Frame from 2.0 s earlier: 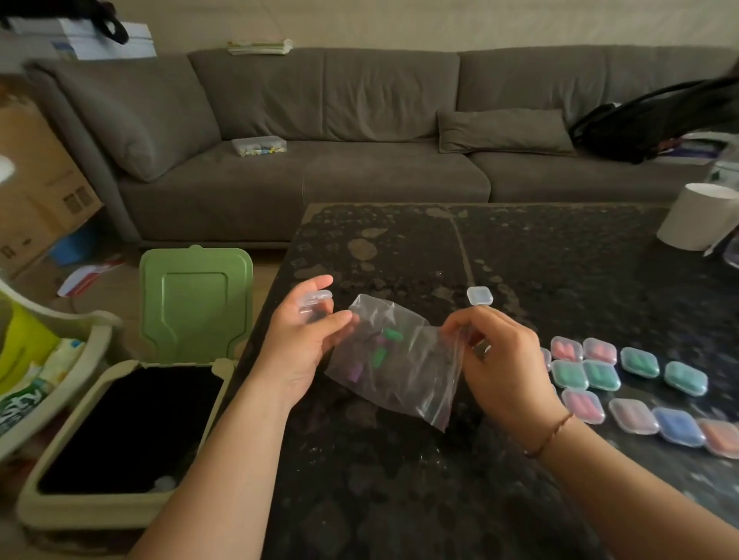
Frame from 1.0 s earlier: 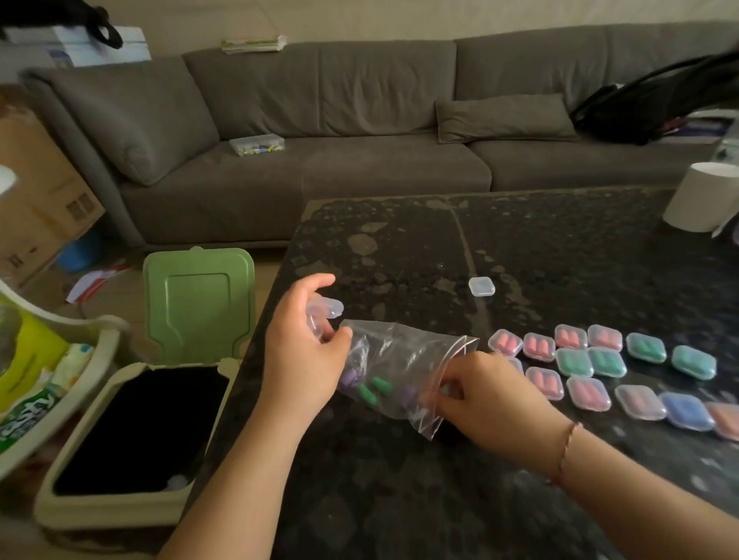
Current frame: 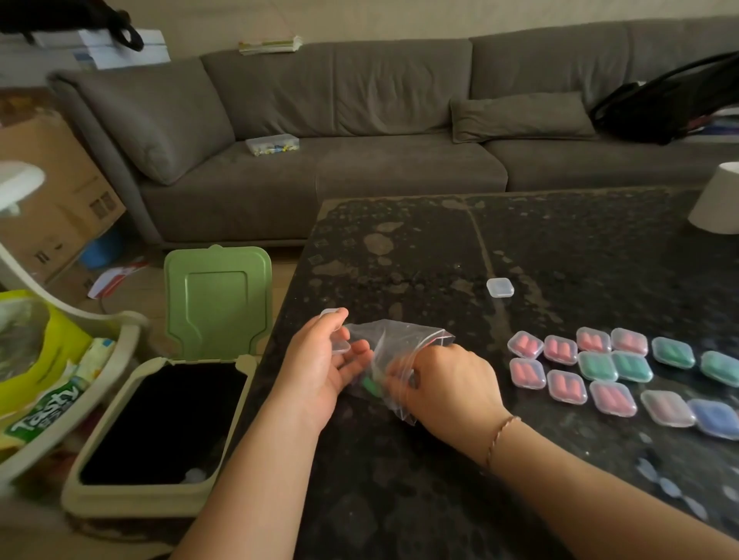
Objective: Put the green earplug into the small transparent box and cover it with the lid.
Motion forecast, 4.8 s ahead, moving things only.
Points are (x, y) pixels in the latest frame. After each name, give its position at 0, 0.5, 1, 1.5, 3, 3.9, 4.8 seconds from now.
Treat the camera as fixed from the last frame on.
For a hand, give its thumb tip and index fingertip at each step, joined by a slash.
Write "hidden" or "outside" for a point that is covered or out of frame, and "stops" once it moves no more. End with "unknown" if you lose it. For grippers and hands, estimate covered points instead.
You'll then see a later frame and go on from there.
clear plastic zip bag: (395, 364) (415, 368) (359, 357) (359, 357) (401, 375) (396, 375) (415, 376)
small transparent lidded box: (336, 330) (333, 314) (408, 330) (343, 315) (333, 335) (324, 341) (347, 341)
green foam earplug: (450, 356) (478, 338) (405, 348) (343, 331) (337, 351) (329, 355) (353, 352)
green foam earplug: (372, 387) (393, 399) stops
left hand: (349, 309)/(347, 312) (333, 286)/(350, 291) (398, 315)/(432, 302) (326, 288)/(359, 288) (316, 311)/(348, 309) (306, 321)/(336, 313) (352, 309)/(374, 324)
right hand: (388, 374)/(401, 349) (482, 334)/(494, 347) (408, 350)/(412, 357) (468, 366)/(474, 382) (381, 396)/(394, 366) (379, 389)/(403, 357) (413, 389)/(426, 385)

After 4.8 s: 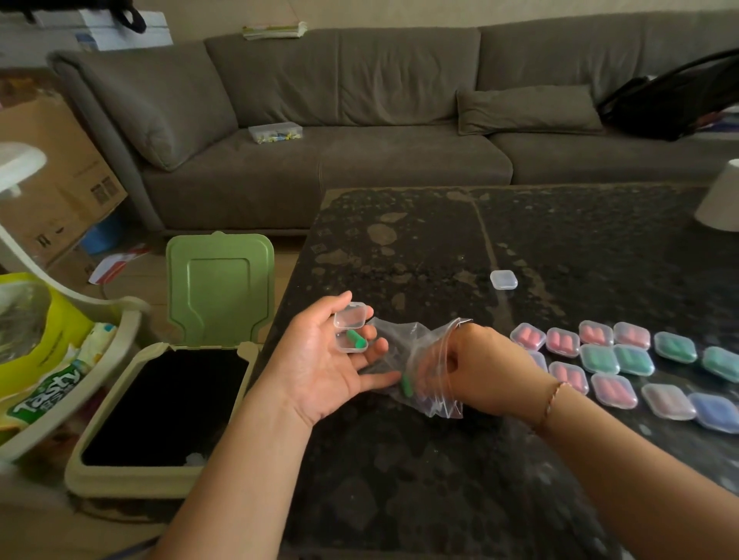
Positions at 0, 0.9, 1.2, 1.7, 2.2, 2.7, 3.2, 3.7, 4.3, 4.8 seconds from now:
clear plastic zip bag: (419, 364) (416, 372) (421, 371) (432, 373) (428, 371) (421, 373) (421, 374) (433, 369) (465, 395) (465, 395)
small transparent lidded box: (351, 328) (346, 329) (345, 327) (347, 324) (351, 325) (350, 326) (352, 328) (351, 317) (409, 324) (419, 330)
green foam earplug: (357, 339) (353, 340) (350, 338) (354, 335) (358, 338) (357, 338) (359, 339) (358, 329) (406, 340) (412, 344)
green foam earplug: (406, 386) (406, 386) (406, 386) (406, 386) (406, 386) (411, 389) (411, 396) (505, 362) hidden (460, 336)
left hand: (357, 296)/(378, 313) (347, 294)/(373, 311) (341, 292)/(370, 309) (345, 290)/(374, 307) (350, 291)/(378, 308) (347, 292)/(375, 307) (349, 292)/(377, 308) (345, 284)/(375, 298) (393, 297)/(431, 297) (407, 304)/(441, 301)
right hand: (415, 377)/(428, 374) (403, 388)/(417, 374) (409, 392)/(424, 384) (478, 368)/(466, 384) (411, 381)/(419, 375) (399, 398)/(415, 380) (409, 397)/(419, 388) (496, 368)/(513, 363) (426, 342)/(444, 333) (428, 348)/(440, 337)

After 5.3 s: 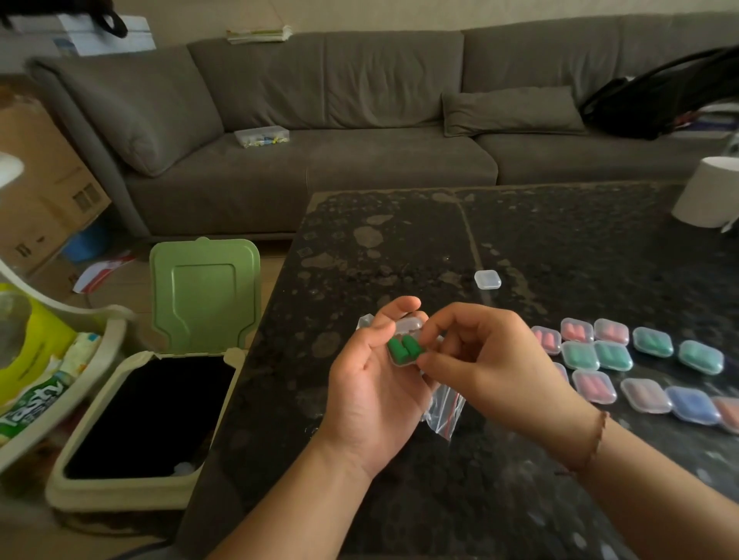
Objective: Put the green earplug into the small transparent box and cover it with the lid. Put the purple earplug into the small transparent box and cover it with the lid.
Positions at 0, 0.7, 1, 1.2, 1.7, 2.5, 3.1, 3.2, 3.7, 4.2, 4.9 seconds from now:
clear plastic zip bag: (443, 406) (443, 406) (443, 406) (443, 406) (443, 406) (422, 365) (410, 339) (408, 337) (413, 344) stops
small transparent lidded box: (405, 343) (453, 327) (460, 332) (536, 300) (663, 366) (651, 364) stops
small transparent lidded box: (487, 279) (487, 279) (487, 279) (487, 279) (487, 279) (487, 279) (487, 279) (487, 279) (446, 279) (403, 322) (412, 323)
green foam earplug: (397, 350) (445, 329) (453, 333) (526, 302) (652, 366) hidden hidden hidden hidden hidden hidden
green foam earplug: (411, 345) (459, 328) (468, 332) (542, 301) (670, 367) hidden hidden hidden hidden hidden hidden
purple foam earplug: hidden hidden hidden hidden hidden (416, 379) (382, 363) stops
purple foam earplug: hidden hidden hidden hidden hidden (380, 375) (365, 359) stops
left hand: (403, 324)/(426, 305) (460, 346)/(451, 318) (462, 352)/(440, 306) (468, 343)/(440, 308) (445, 347)/(444, 329) (358, 340)/(365, 345) (340, 334)/(344, 324) (341, 327)/(338, 313) (357, 296)/(365, 299) (392, 305)/(429, 327) (402, 322)/(407, 310)
right hand: (420, 357)/(421, 351) (454, 333)/(452, 309) (461, 337)/(458, 316) (534, 306)/(531, 286) (666, 362)/(667, 349) (464, 335)/(480, 322) (505, 314)/(487, 286) (503, 289)/(497, 264) (447, 299)/(443, 255) (409, 345)/(381, 282) (429, 329)/(423, 324)

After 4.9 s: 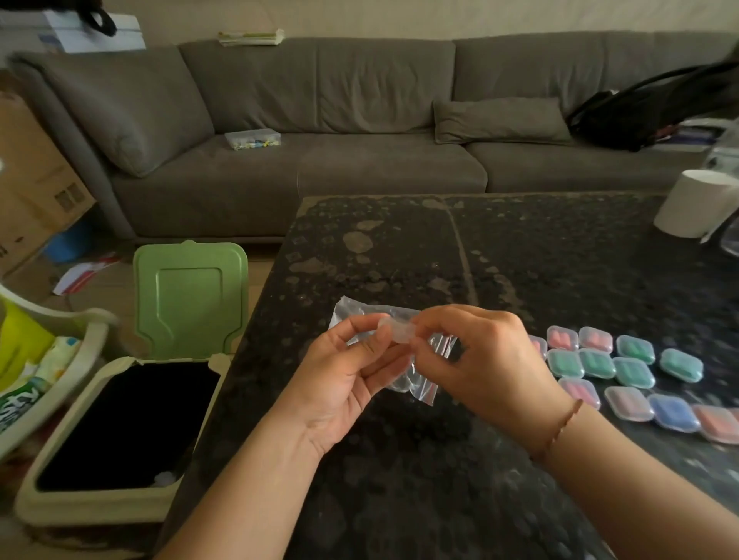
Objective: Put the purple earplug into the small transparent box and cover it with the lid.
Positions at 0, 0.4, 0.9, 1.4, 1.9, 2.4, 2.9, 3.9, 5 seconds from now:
clear plastic zip bag: (387, 341) (387, 341) (387, 341) (383, 350) (379, 350) (374, 350) (375, 350) (396, 370) (396, 370)
small transparent lidded box: (400, 331) (399, 329) (291, 313) (327, 336) (328, 335) (316, 321) (314, 321) (348, 319) (363, 318)
purple foam earplug: (367, 370) (367, 370) (367, 370) (367, 370) (367, 370) (358, 367) (356, 362) (398, 327) (358, 338)
left hand: (389, 330)/(395, 318) (399, 330)/(401, 305) (317, 322)/(302, 285) (352, 359)/(329, 289) (343, 360)/(331, 290) (349, 352)/(326, 275) (358, 352)/(328, 274) (357, 309)/(353, 272) (352, 299)/(388, 292)
right hand: (416, 337)/(411, 332) (416, 320)/(414, 312) (435, 359)/(427, 359) (387, 362)/(400, 363) (366, 370)/(390, 346) (364, 374)/(377, 351) (353, 368)/(377, 356) (395, 334)/(406, 328) (401, 330)/(405, 322)

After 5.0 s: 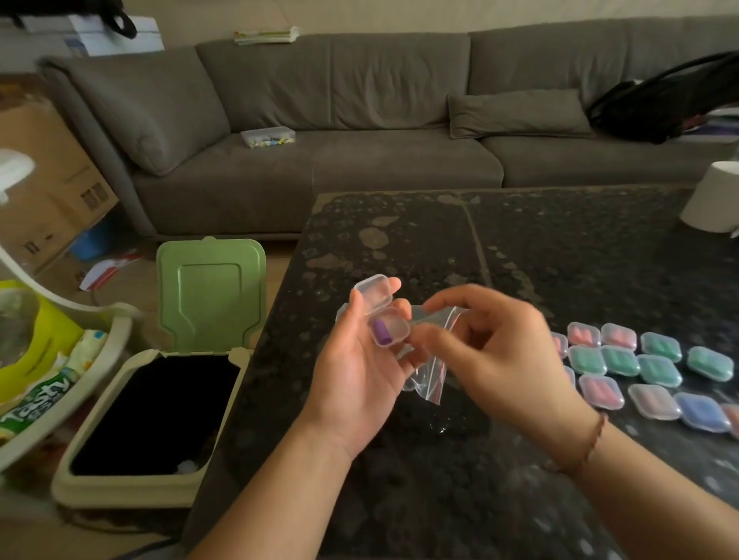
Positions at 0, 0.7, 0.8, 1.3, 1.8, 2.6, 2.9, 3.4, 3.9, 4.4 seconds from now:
clear plastic zip bag: (425, 364) (399, 342) (399, 345) (394, 343) (395, 352) (394, 353) (396, 346) (427, 374) stops
small transparent lidded box: (382, 312) (322, 312) (323, 314) (328, 316) (338, 321) (330, 323) (329, 318) (386, 327) (409, 341) (399, 332)
purple foam earplug: (380, 331) (339, 339) (334, 340) (335, 337) (342, 340) (337, 336) (336, 329) (380, 338) (401, 349) (391, 342)
purple foam earplug: (368, 362) (368, 362) (368, 362) (370, 366) (372, 368) (405, 363) (423, 361) (418, 332) (415, 350) (404, 342)
left hand: (372, 293)/(407, 287) (355, 322)/(339, 296) (351, 318)/(337, 298) (351, 313)/(344, 310) (365, 308)/(364, 309) (313, 276)/(350, 302) (319, 279)/(347, 295) (369, 296)/(412, 302) (396, 301)/(438, 318) (382, 300)/(421, 304)
right hand: (421, 324)/(425, 316) (400, 356)/(420, 357) (390, 359)/(414, 358) (390, 365)/(384, 344) (397, 378)/(406, 360) (376, 366)/(389, 364) (424, 364)/(440, 363) (426, 341)/(420, 329) (426, 337)/(400, 329) (439, 345)/(393, 318)

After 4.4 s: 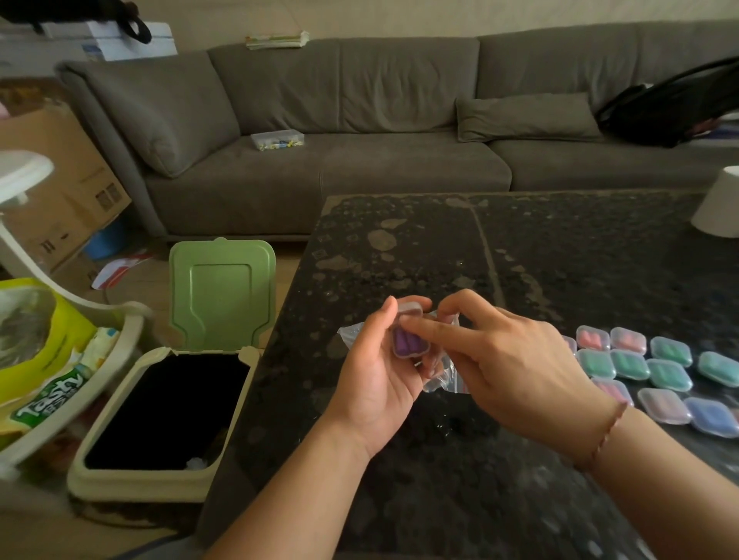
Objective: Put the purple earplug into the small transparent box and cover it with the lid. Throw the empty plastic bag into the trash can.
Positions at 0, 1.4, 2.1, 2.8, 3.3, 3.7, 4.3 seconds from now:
clear plastic zip bag: (436, 372) (408, 354) (421, 289) (416, 306) (416, 341) (424, 368) (427, 364)
small transparent lidded box: (410, 333) (472, 333) (474, 334) hidden hidden hidden hidden
left hand: (394, 300)/(431, 305) (349, 331)/(331, 368) (363, 305)/(354, 313) (354, 295)/(373, 296) (409, 280)/(415, 273) (427, 284)/(437, 293) (432, 284)/(432, 296)
right hand: (450, 346)/(404, 318) (480, 317)/(481, 321) (485, 293)/(474, 307) (475, 306)/(482, 281) (431, 330)/(429, 315) (435, 301)/(431, 307) (433, 306)/(428, 307)

